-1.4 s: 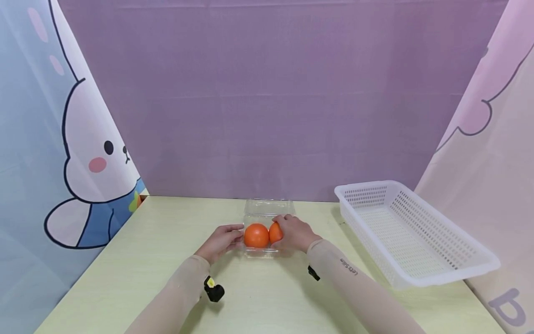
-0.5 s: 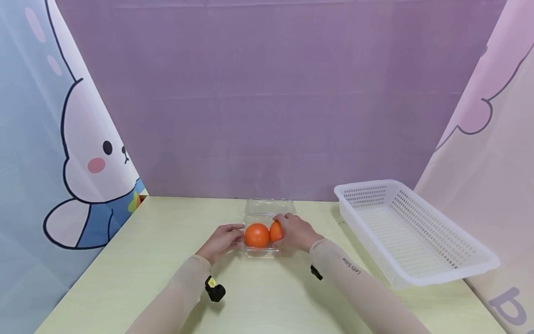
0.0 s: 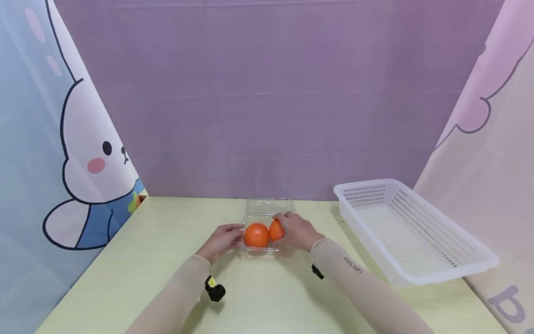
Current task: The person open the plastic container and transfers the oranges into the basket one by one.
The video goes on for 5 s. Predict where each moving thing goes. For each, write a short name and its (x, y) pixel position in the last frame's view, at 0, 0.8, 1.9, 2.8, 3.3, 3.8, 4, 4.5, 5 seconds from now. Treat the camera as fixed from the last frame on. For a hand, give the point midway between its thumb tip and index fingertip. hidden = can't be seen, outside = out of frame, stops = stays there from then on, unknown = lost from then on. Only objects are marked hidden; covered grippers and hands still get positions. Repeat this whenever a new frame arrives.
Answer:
orange: (280, 230) (281, 227) (284, 224) (290, 217) (298, 211) (306, 206) (309, 204) (319, 198) (329, 195)
right hand: (271, 232) (273, 229) (276, 227) (282, 219) (291, 214) (298, 208) (301, 205) (312, 199) (323, 196)

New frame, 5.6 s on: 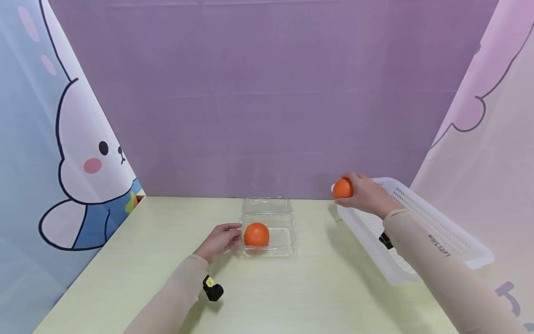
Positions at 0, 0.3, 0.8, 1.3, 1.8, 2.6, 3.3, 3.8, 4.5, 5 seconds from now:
orange: (345, 191) (351, 191) (358, 192) (366, 195) (375, 198) (386, 206) (395, 211) (398, 217) (402, 222) (403, 225)
right hand: (338, 191) (344, 191) (351, 190) (360, 191) (368, 194) (380, 201) (389, 207) (393, 212) (397, 218) (398, 220)

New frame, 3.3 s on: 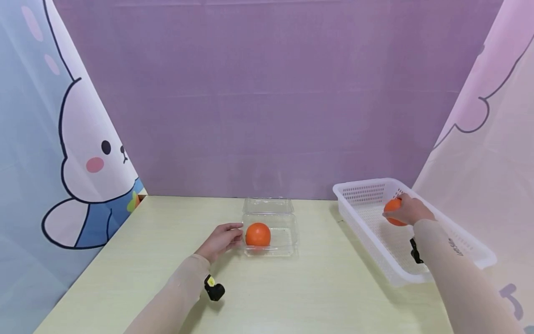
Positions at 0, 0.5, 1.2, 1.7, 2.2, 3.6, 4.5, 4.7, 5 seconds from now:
orange: (397, 212) (399, 218) (402, 224) stops
right hand: (391, 208) (395, 213) (399, 219) (400, 221) (401, 221) (396, 214) (387, 206) (384, 204) (380, 201)

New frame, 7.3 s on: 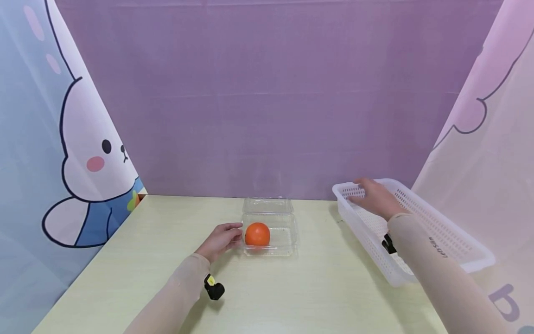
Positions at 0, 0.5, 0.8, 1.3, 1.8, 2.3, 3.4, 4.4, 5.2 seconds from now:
right hand: (349, 190) (342, 190) (335, 190) (324, 192) (313, 197) (305, 203) (282, 214) (268, 224) (258, 228)

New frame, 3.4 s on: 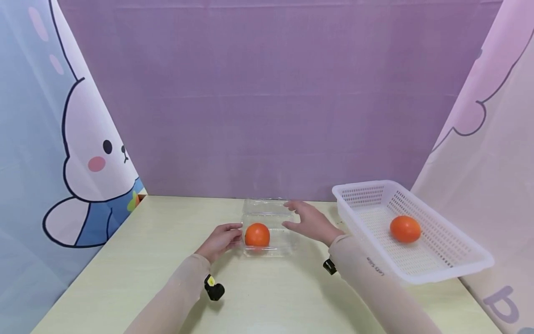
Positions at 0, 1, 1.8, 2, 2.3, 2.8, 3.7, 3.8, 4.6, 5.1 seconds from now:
right hand: (282, 215) (268, 225) (258, 229) (257, 230) (254, 231) (250, 232) (250, 232) (250, 232) (251, 227) (252, 226)

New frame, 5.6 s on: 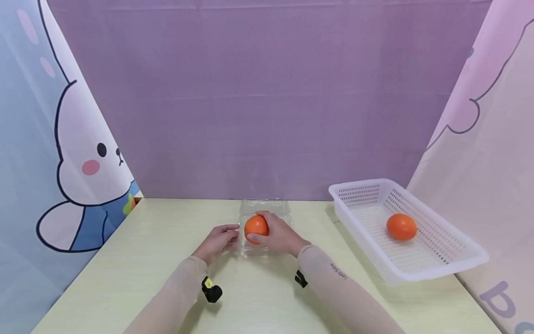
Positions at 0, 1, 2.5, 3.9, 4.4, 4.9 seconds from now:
orange: (257, 229) (265, 221) (282, 208) (313, 195) (327, 192) (340, 190)
right hand: (250, 224) (258, 217) (276, 206) (307, 192) (321, 187) (335, 186)

